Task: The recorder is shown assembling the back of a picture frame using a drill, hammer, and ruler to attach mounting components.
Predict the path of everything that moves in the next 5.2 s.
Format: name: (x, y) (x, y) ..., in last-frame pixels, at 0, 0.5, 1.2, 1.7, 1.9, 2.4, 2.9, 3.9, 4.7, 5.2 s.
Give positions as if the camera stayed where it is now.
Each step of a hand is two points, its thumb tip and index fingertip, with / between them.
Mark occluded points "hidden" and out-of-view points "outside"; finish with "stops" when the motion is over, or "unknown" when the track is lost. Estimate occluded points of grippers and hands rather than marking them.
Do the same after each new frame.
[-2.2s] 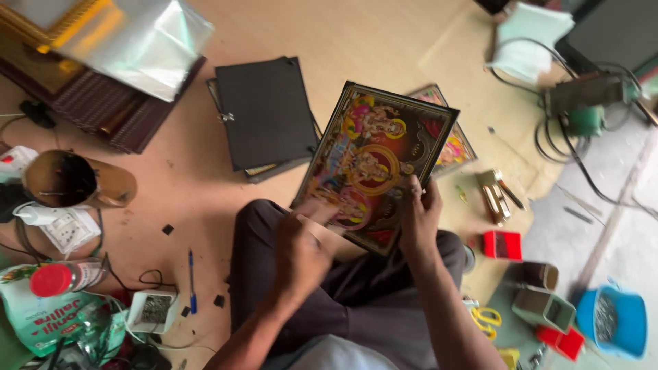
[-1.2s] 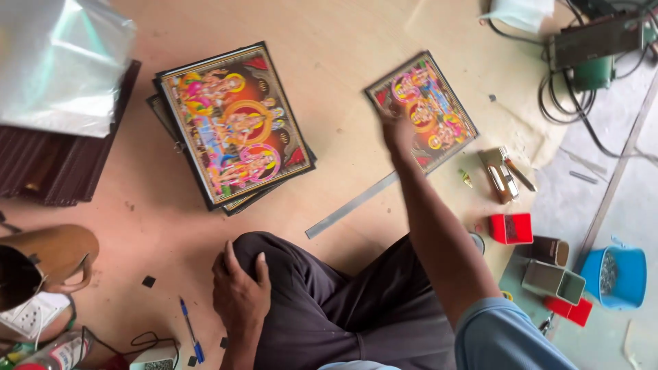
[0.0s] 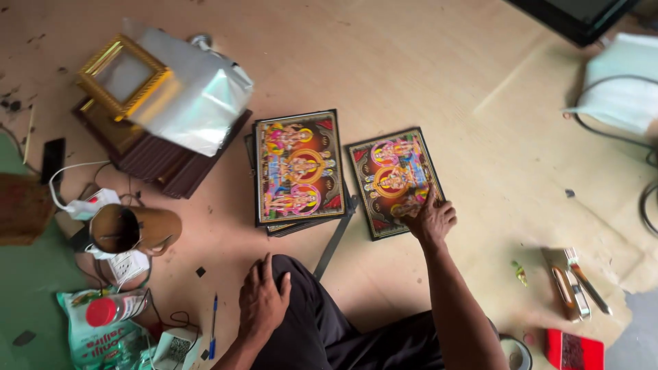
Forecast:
framed deity picture with black back: (396, 182) (426, 193) outside outside outside outside outside outside outside outside
left hand: (287, 275)/(267, 254) (287, 278)/(267, 256) (392, 343)/(394, 311) (397, 353)/(388, 308) (400, 360)/(396, 326) outside (346, 316)/(345, 324) (366, 341)/(400, 340) outside outside
right hand: (396, 221)/(436, 183) (457, 217)/(459, 220) outside outside outside outside outside outside outside outside

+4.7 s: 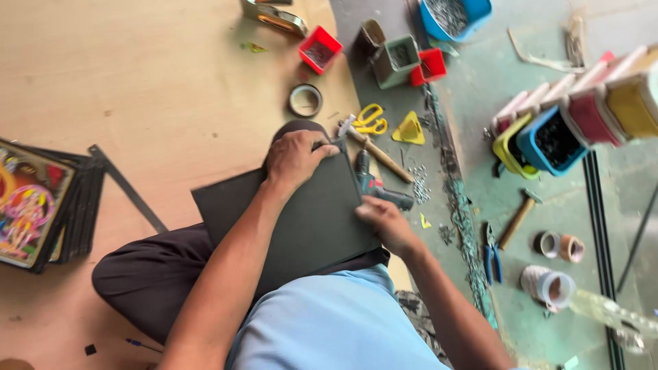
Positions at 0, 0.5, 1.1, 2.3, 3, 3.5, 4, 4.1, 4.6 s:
framed deity picture with black back: (293, 221) (286, 225) (285, 227) (283, 223) (280, 219) (282, 219) stops
red square container of screws: (320, 49) (320, 49) (320, 49) (320, 49) (320, 49) (320, 49) (339, 48) (355, 50) (371, 77)
left hand: (337, 150)/(327, 145) (316, 170)/(315, 149) (322, 171)/(322, 149) (322, 162)/(317, 149) (327, 168)/(326, 153) (328, 163)/(321, 140) stops
right hand: (375, 200)/(354, 198) (467, 166)/(465, 164) (557, 149)/(568, 150) (334, 154)/(342, 152) (362, 151)/(361, 147) (357, 108)/(361, 98) (336, 76)/(349, 46) (348, 77)/(364, 50) (369, 90)/(377, 86)

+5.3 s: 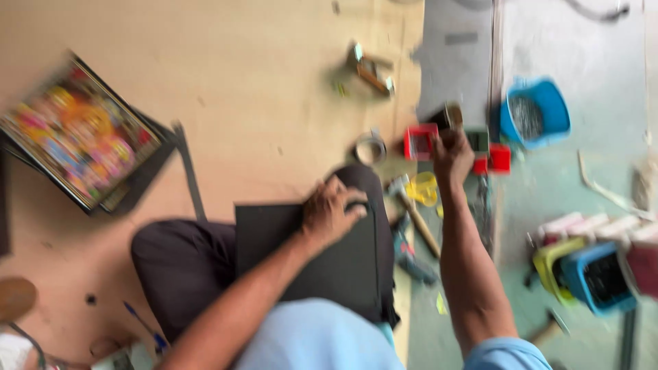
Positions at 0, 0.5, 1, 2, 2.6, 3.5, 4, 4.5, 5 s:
framed deity picture with black back: (308, 259) (308, 256) (307, 254) (305, 257) (306, 255) (305, 253) (304, 244) (304, 256) (306, 246)
wooden-handled hammer: (418, 220) (418, 220) (418, 220) (418, 220) (403, 202) (417, 198) (436, 223) (458, 219) (473, 201)
left hand: (362, 215)/(362, 199) (365, 214)/(364, 198) (364, 215)/(363, 198) (362, 215)/(361, 198) (363, 215)/(362, 197) (352, 231)/(361, 209) stops
right hand: (435, 137)/(443, 138) (398, 215)/(395, 213) (373, 206)/(372, 205) (371, 208)/(369, 204) (417, 209)/(425, 203) (423, 221)/(426, 211) (454, 256)/(467, 237) (445, 258)/(435, 230) (477, 223)/(482, 210)

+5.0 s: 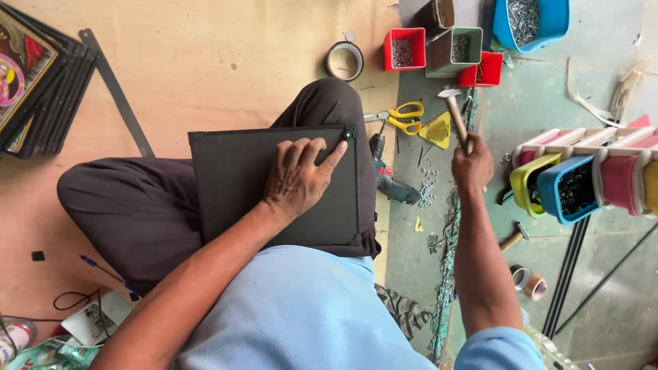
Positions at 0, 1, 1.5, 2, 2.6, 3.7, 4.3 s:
yellow-handled scissors: (399, 117) (409, 109) (465, 170) (457, 193) stops
cordless drill: (387, 177) (387, 177) (387, 177) (382, 169) (419, 165) (397, 155) (393, 147)
left hand: (325, 166)/(343, 145) (323, 165)/(340, 140) (330, 176)/(343, 147) (340, 183)/(338, 142) (345, 198)/(337, 140) (339, 218)/(340, 139) (337, 215)/(342, 141)
right hand: (461, 150)/(467, 135) (410, 116)/(402, 103) (461, 189)/(471, 176) (390, 208)/(389, 171) (431, 194)/(433, 172) (413, 177)/(410, 156) (424, 168)/(423, 145)

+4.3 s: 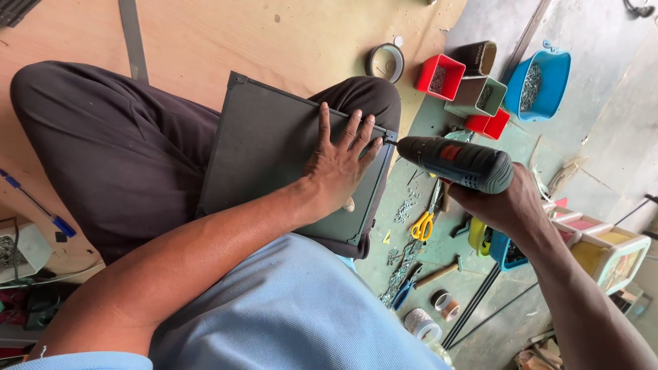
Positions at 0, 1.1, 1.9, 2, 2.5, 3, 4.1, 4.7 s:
framed deity picture with black back: (298, 162) (305, 167) (360, 127) (360, 127) (377, 176) (381, 205) (315, 171) (320, 162)
cordless drill: (458, 164) (429, 216) (390, 234) stops
small black plastic corner foot: (387, 140) (390, 134) hidden hidden hidden (440, 313) (354, 256) (356, 254)
left hand: (347, 208)/(379, 138) (323, 178)/(316, 104) (387, 284)/(393, 272) (375, 256)/(383, 243) (365, 270)/(383, 256) (479, 94)/(485, 61) (386, 121)/(393, 103) (383, 117)/(390, 101)
right hand: (455, 190)/(457, 168) (401, 226)/(408, 220) (382, 223)/(386, 210) (401, 203)/(404, 195) (420, 140)/(430, 140) (418, 148)/(425, 148) (417, 144)/(426, 133) (394, 202)/(425, 200)

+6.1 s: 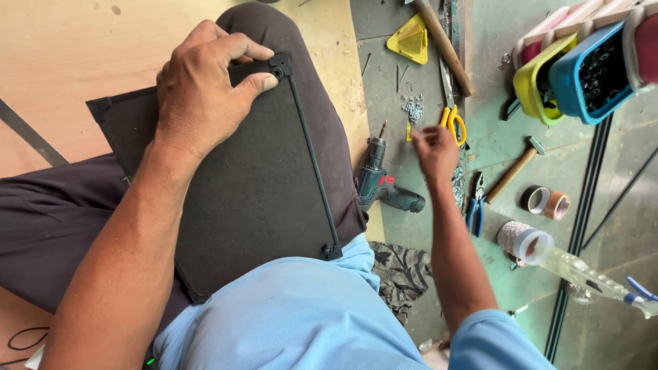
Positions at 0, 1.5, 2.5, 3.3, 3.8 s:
small black plastic corner foot: (327, 250) (320, 256) (306, 262) (310, 259) (311, 258)
small black plastic corner foot: (279, 72) (274, 72) (265, 74) (279, 70) (272, 69)
small yellow plastic scrap: (409, 132) (477, 100) stops
right hand: (416, 130)/(424, 134) (401, 36)/(402, 43) outside (304, 44)/(303, 46) (275, 72)/(282, 74)

